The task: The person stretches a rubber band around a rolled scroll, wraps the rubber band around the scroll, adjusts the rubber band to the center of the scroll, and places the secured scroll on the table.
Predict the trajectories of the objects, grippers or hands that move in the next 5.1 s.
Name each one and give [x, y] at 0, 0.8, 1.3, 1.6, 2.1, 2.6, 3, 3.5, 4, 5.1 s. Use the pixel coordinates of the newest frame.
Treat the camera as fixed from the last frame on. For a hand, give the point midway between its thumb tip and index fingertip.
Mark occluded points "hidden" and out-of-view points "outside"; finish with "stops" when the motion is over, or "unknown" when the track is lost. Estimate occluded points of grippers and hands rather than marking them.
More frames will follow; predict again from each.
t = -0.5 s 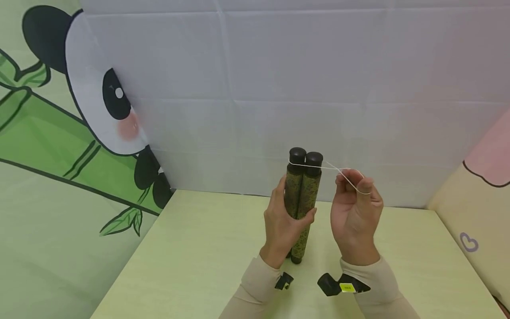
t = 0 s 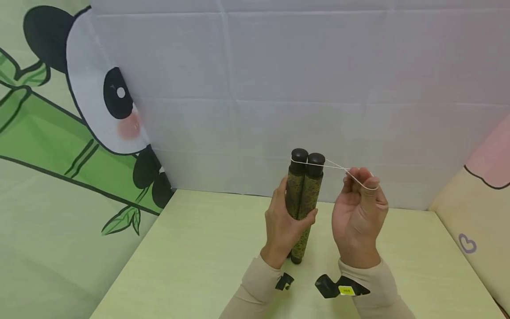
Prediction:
rolled green-gold scroll with black caps: [302, 204] [305, 197] [301, 202] [302, 202] [305, 203] [306, 203] [305, 205] [307, 202] [310, 193] [305, 179]
white rubber band: [334, 167] [341, 157] [343, 164] [344, 162] [350, 170] [346, 172] [336, 173] [333, 171] [329, 164] [306, 140]
left hand: [295, 191] [297, 186] [294, 191] [295, 191] [298, 192] [300, 193] [297, 194] [300, 191] [303, 182] [299, 169]
right hand: [359, 176] [371, 163] [381, 168] [385, 162] [383, 164] [376, 168] [366, 174] [350, 163] [324, 159] [294, 138]

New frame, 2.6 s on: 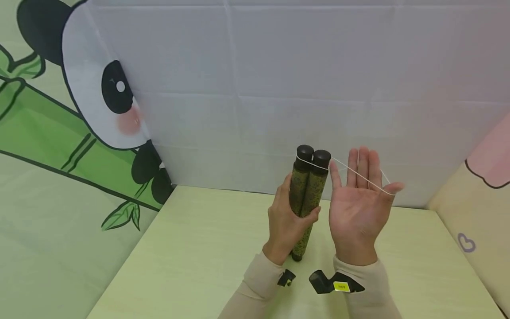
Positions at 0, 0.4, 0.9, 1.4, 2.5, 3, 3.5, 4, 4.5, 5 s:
rolled green-gold scroll with black caps: [305, 200] [304, 203] [305, 200] [310, 190] [305, 175] [303, 184] [307, 178] [308, 175] [307, 186] [305, 188]
white rubber band: [347, 168] [336, 169] [333, 167] [329, 161] [305, 135] [296, 140] [297, 136] [298, 134] [297, 142] [298, 144]
left hand: [298, 190] [296, 192] [299, 188] [302, 179] [299, 165] [297, 174] [302, 169] [304, 167] [303, 176] [302, 178]
right hand: [378, 164] [368, 171] [351, 160] [323, 155] [292, 133] [284, 143] [288, 140] [293, 140] [290, 147] [288, 149]

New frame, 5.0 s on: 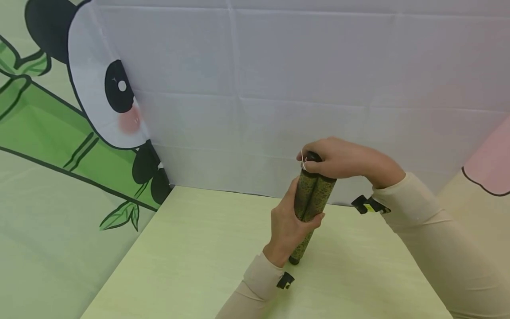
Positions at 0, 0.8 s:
right hand: [294, 164] [309, 168]

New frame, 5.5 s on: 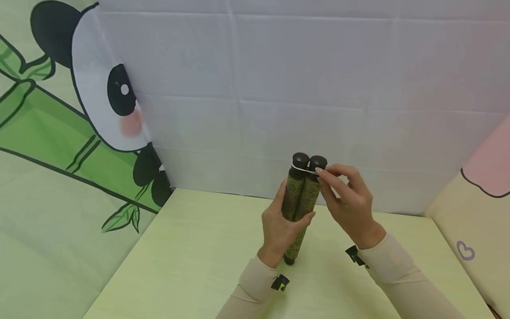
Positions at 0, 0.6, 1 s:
rolled green-gold scroll with black caps: [299, 206] [288, 222] [290, 215]
white rubber band: [308, 171] [302, 183] [297, 178]
left hand: [294, 195] [282, 209] [280, 202]
right hand: [312, 175] [296, 194] [295, 184]

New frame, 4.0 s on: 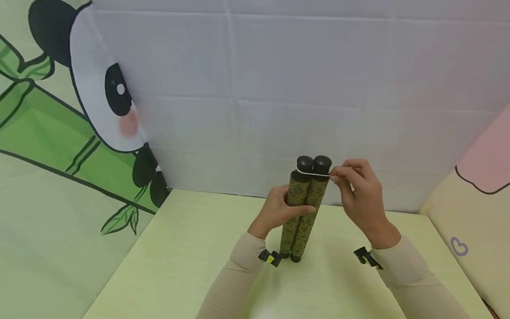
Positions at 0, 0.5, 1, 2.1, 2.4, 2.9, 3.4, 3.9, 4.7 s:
rolled green-gold scroll with black caps: [302, 206] [303, 203] [306, 193] [308, 202] [302, 209] [302, 218] [303, 220] [302, 214] [300, 231]
white rubber band: [314, 175] [311, 169] [309, 160] [310, 172] [305, 180] [307, 193] [307, 196] [312, 190] [309, 211]
left hand: [304, 200] [305, 195] [308, 185] [307, 195] [300, 204] [305, 210] [306, 214] [305, 209] [304, 226]
right hand: [324, 175] [320, 175] [308, 164] [301, 176] [291, 186] [303, 197] [308, 200] [323, 190] [319, 220]

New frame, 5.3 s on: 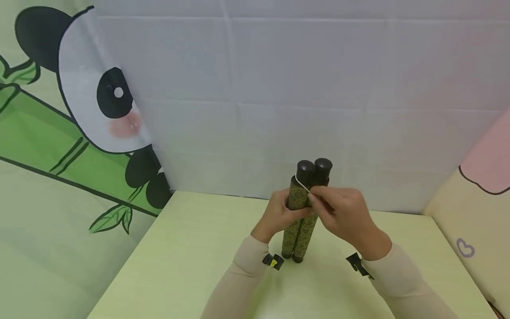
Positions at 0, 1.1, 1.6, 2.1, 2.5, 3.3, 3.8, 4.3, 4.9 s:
rolled green-gold scroll with black caps: [302, 208] [297, 210] [293, 208] [283, 215] [283, 216] [288, 209] [291, 205] [291, 207] [286, 205]
white rubber band: [304, 186] [304, 191] [299, 187] [276, 197] [283, 196] [293, 189] [295, 186] [297, 189] [291, 186]
left hand: [305, 201] [288, 204] [282, 206] [286, 207] [287, 207] [292, 202] [293, 197] [294, 200] [289, 196]
right hand: [302, 197] [264, 191] [266, 198] [278, 204] [296, 195] [306, 187] [304, 189] [309, 177] [303, 183]

